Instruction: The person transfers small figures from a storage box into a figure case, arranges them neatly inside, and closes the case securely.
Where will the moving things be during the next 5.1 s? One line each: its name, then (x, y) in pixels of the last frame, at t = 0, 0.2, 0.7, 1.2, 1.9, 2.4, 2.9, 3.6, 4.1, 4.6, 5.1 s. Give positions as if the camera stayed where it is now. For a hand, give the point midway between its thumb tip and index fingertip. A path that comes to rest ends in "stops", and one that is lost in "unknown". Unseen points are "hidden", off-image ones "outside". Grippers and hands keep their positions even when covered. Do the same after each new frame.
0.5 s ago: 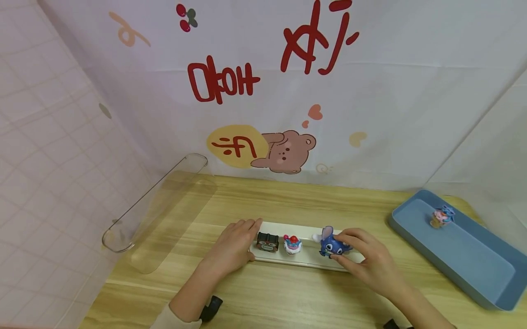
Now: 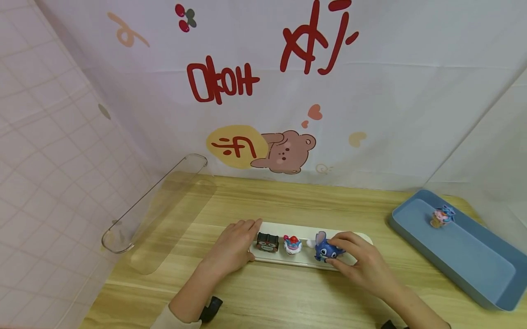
right hand: (328, 255) (328, 256) (326, 258) (326, 257) (328, 257) (328, 257) (327, 256) (344, 246) (375, 230) (409, 209) (434, 199)

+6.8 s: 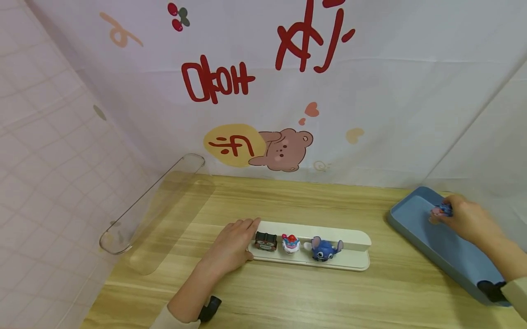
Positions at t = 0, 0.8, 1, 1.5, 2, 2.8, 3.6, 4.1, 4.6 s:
small blue and pink Stitch figure: (441, 212) (443, 213) (445, 211) (447, 208) (440, 208) (429, 213) (401, 225) (382, 234) (370, 240)
right hand: (446, 212) (446, 211) (448, 210) (445, 206) (446, 209) (434, 218) (403, 229) (387, 238) (373, 244)

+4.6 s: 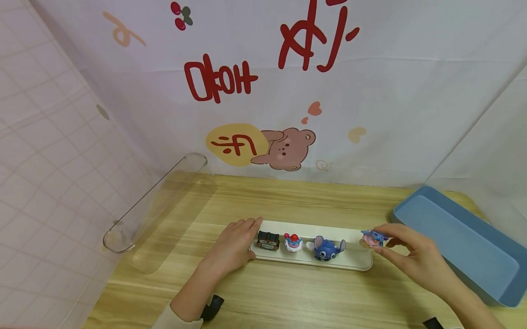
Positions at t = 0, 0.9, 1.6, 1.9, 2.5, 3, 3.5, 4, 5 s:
small blue and pink Stitch figure: (373, 239) (361, 249) stops
right hand: (376, 244) (364, 251) (362, 255) (361, 254) (362, 254) (363, 252) (377, 245) (386, 241) (378, 253)

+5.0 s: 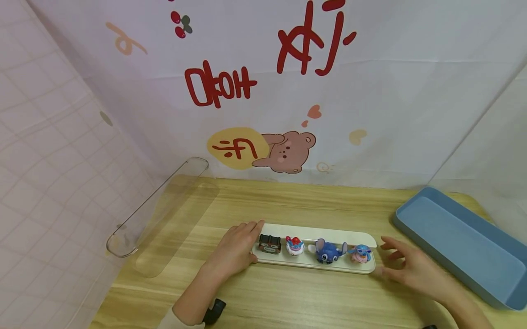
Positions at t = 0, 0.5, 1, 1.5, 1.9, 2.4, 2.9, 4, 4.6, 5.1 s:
left hand: (261, 243) (261, 243) (261, 243) (261, 242) (258, 235) (231, 212) (189, 204) (158, 217) (155, 221) (159, 217)
right hand: (381, 255) (374, 264) stops

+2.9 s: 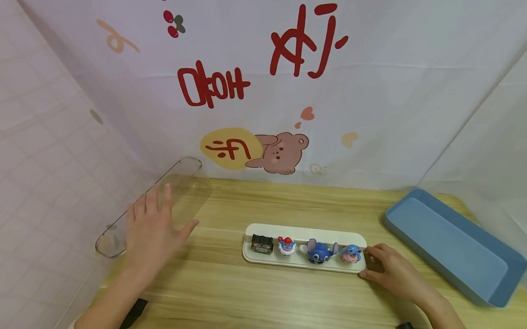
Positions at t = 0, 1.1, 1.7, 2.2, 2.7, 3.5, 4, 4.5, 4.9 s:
clear plastic case cover: (155, 216) (157, 215) (156, 215) (161, 216) (175, 216) (205, 196) (228, 193) (256, 194) (280, 194)
left hand: (181, 204) (149, 218) (146, 221) (150, 217) (162, 214) (189, 200) (210, 196) (227, 198) (247, 198)

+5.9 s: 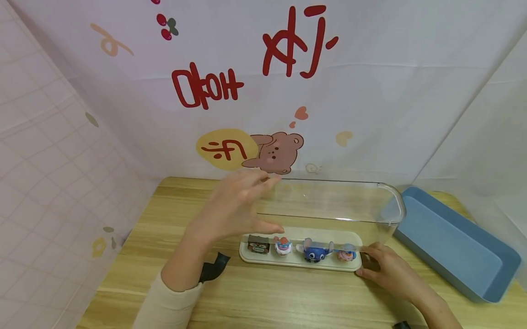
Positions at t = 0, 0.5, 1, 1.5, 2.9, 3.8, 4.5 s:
clear plastic case cover: (318, 211) (317, 217) (315, 220) (312, 224) (310, 229) (309, 230) (310, 234)
left hand: (282, 208) (285, 212) (286, 215) (285, 219) (287, 222) (287, 224) (288, 228)

